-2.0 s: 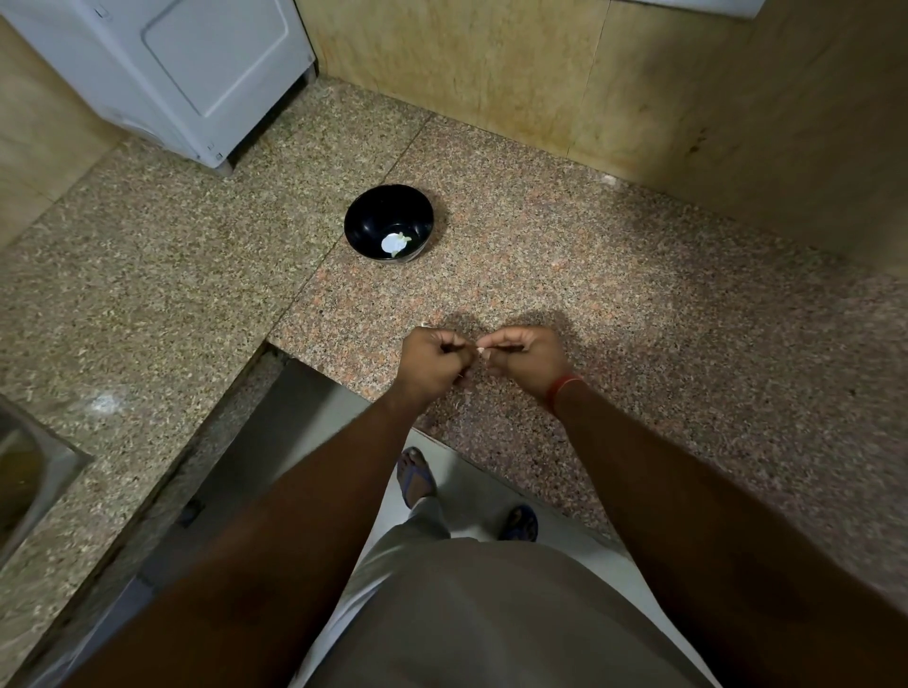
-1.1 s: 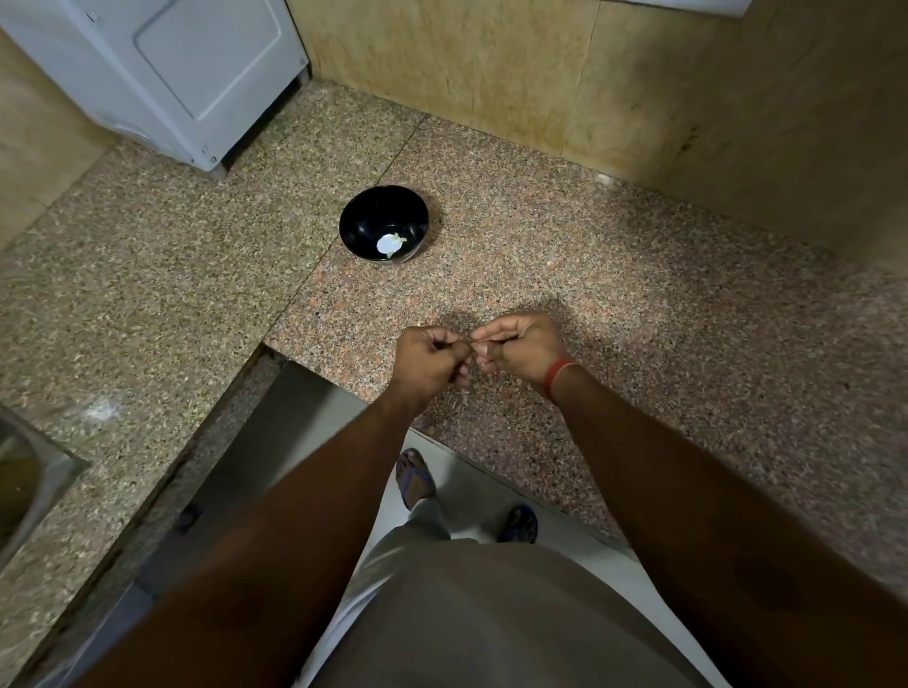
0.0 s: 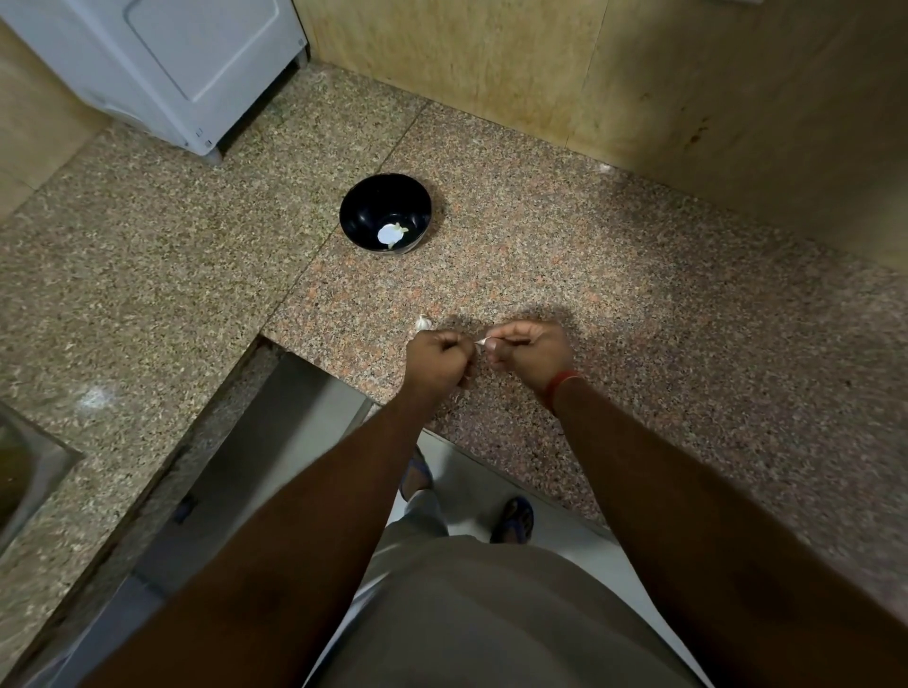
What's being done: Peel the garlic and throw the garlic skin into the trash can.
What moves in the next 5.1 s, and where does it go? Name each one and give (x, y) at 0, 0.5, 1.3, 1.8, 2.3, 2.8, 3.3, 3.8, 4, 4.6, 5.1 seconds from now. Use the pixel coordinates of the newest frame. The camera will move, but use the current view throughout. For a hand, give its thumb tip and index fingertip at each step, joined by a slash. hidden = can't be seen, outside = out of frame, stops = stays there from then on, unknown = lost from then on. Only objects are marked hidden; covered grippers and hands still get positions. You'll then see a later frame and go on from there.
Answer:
left hand: (465, 346)/(471, 363) (472, 349)/(472, 361) (476, 353)/(466, 357) (478, 352)/(478, 349) (484, 345)/(480, 355) (478, 340)/(480, 345) (481, 346)/(487, 352) (479, 347)/(482, 356) (478, 346)/(482, 355) (474, 345)/(472, 355) (469, 342)/(470, 353)

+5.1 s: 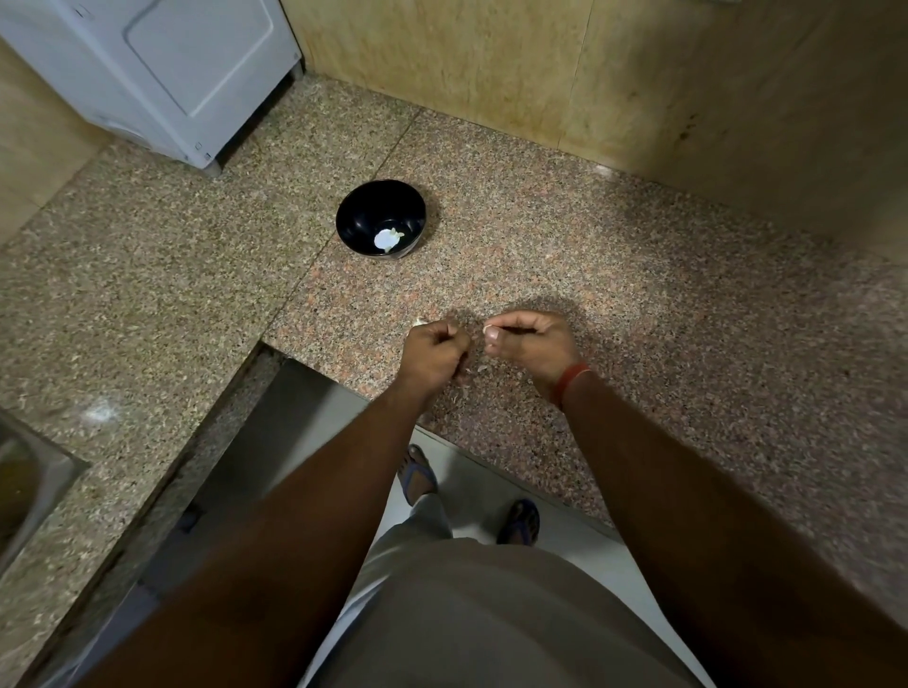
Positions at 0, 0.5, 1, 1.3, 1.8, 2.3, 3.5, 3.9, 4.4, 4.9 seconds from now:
papery garlic skins: hidden hidden hidden hidden hidden hidden hidden hidden (480, 322) (468, 366)
left hand: (465, 342)/(466, 353) (483, 338)/(483, 336) (489, 330)/(489, 338) (487, 331)/(486, 342) (488, 332)/(490, 343) (487, 331)/(484, 337) (481, 335)/(480, 340) (486, 336)/(482, 340) (475, 328)/(475, 335) (457, 368)/(458, 376)
right hand: (489, 341)/(490, 329) (499, 337)/(498, 330) (499, 327)/(500, 322) (497, 328)/(497, 323) (500, 329)/(501, 323) (499, 330)/(499, 322) (496, 339)/(494, 323) (497, 330)/(498, 320) (500, 329)/(500, 313) (529, 362)/(525, 355)

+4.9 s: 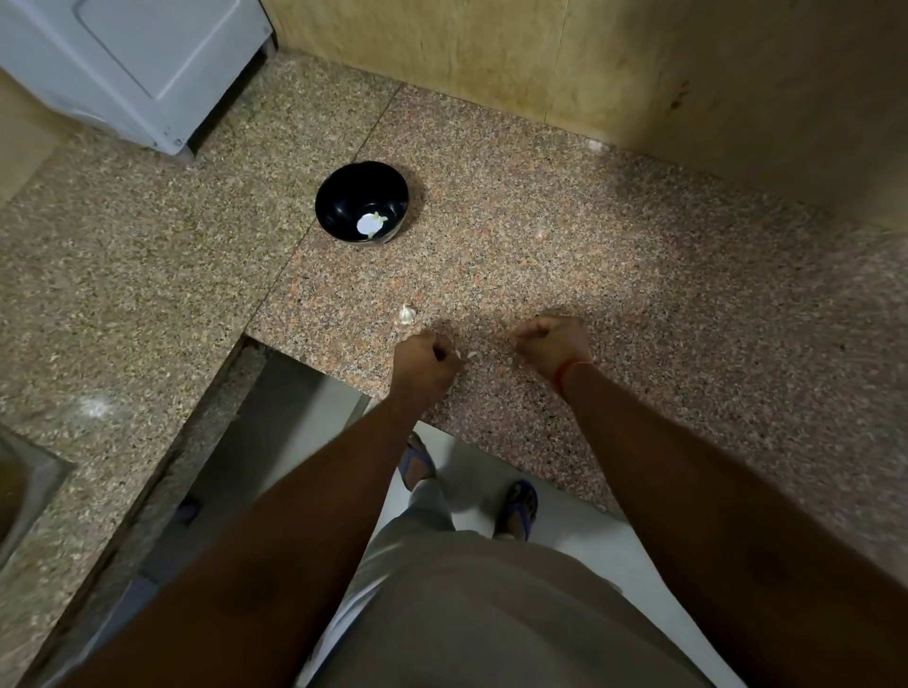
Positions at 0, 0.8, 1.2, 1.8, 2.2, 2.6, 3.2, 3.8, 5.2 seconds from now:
garlic clove: (494, 326) (504, 349) stops
papery garlic skins: (457, 353) (410, 382) (424, 385) (413, 384) (413, 390) (420, 439) (423, 389) (451, 387) (292, 552)
left hand: (446, 356)/(447, 365) (403, 387)/(408, 393) (399, 388)/(405, 397) (401, 388)/(402, 396) (403, 390)/(404, 400) (417, 436)/(420, 445) (411, 396)/(423, 399) (443, 384)/(444, 389) (289, 550)/(295, 554)
right hand: (519, 347)/(515, 340) (467, 384)/(444, 372) (429, 404)/(441, 375) (448, 394)/(443, 392) (458, 397)/(451, 402) (464, 442)/(449, 440) (479, 387)/(461, 383) (479, 401)/(463, 402) (315, 545)/(309, 533)

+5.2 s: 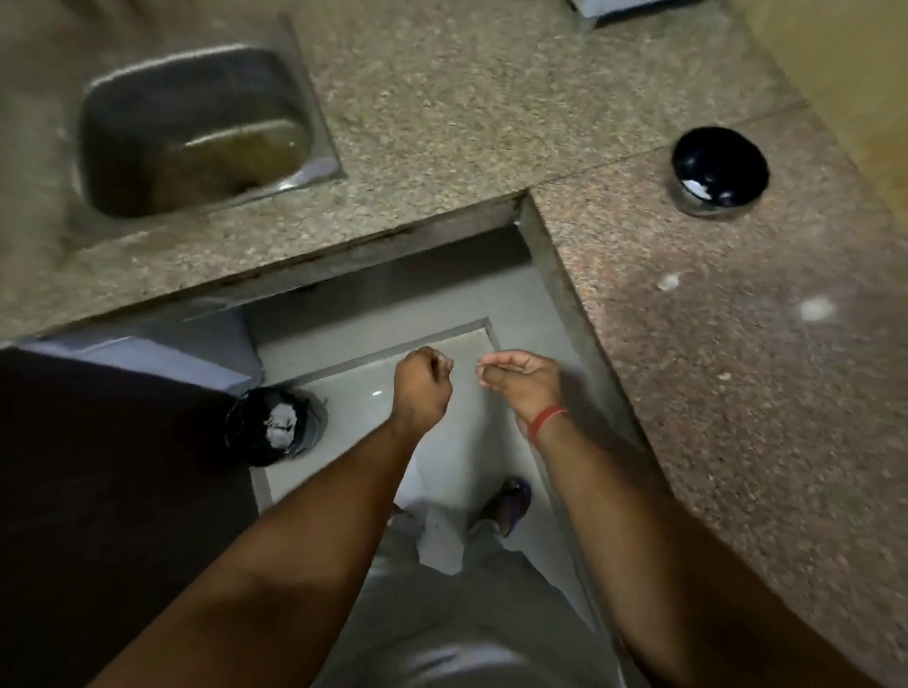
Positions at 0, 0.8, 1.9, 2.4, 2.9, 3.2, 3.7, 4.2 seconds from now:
papery garlic skins: (453, 366) (219, 428) hidden hidden hidden hidden hidden hidden
left hand: (444, 364)/(447, 370) (216, 448)/(218, 441) (235, 441)/(245, 434) (202, 423)/(211, 418) (261, 342)/(258, 323) (434, 288)/(426, 261) (673, 343)/(659, 310) (661, 339)/(651, 336)
right hand: (478, 376)/(482, 364) (230, 420)/(220, 413) (239, 442)/(228, 436) (221, 417)/(215, 398) (276, 346)/(277, 308) (448, 292)/(457, 243) (703, 358)/(692, 322) (737, 377)/(725, 377)

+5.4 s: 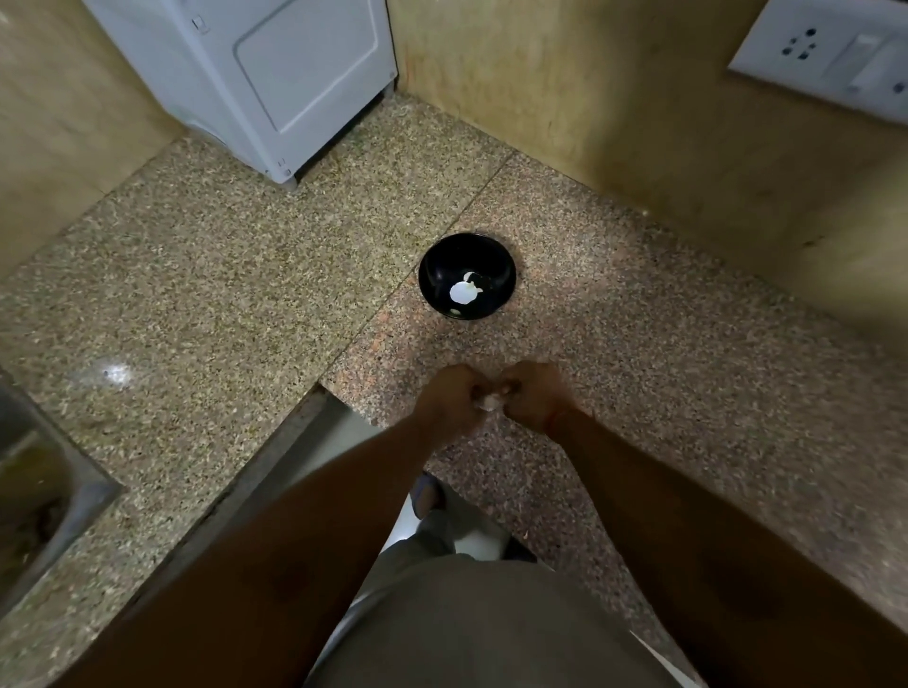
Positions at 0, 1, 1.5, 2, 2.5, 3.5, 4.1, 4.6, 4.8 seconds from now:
partial garlic bulb: (491, 401) (501, 414) (501, 395) (522, 398) stops
garlic clove: hidden (512, 415) (541, 413) (538, 437) (537, 461) (535, 458) (534, 458) (536, 454) (541, 452)
left hand: (486, 407)/(485, 402) (504, 416)/(502, 413) (503, 394)/(502, 394) (509, 431)/(505, 424) (529, 456)/(525, 469) (521, 460)/(524, 474) (526, 458)/(525, 470) (525, 458)/(534, 464) (530, 458)/(532, 455)
right hand: (506, 402)/(495, 395) (512, 418)/(519, 420) (537, 419)/(538, 413) (544, 446)/(544, 436) (551, 463)/(541, 460) (541, 465)/(545, 463) (537, 465)/(543, 464) (543, 467)/(546, 461) (548, 466)/(548, 451)

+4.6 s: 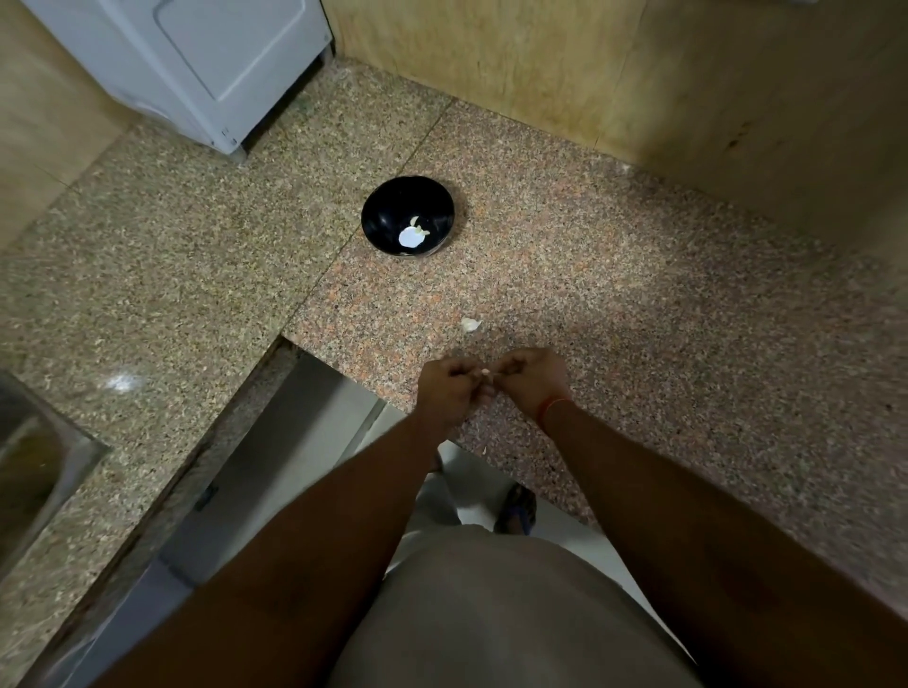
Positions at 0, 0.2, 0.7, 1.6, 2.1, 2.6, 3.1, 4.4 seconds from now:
garlic clove: (485, 373) (489, 369) (491, 366) (496, 350) (498, 356) (501, 361) stops
left hand: (475, 378)/(484, 382) (480, 376)/(482, 374) (485, 370)/(482, 376) (479, 359)/(480, 376) (480, 364)/(477, 371) (485, 362)/(477, 376) (495, 370)/(481, 383) (480, 358)/(472, 378)
right hand: (494, 384)/(495, 378) (496, 381)/(494, 366) (497, 377)/(494, 365) (499, 365)/(501, 349) (506, 363)/(501, 355) (505, 367)/(506, 364) (505, 370)/(507, 366) (517, 380)/(513, 369)

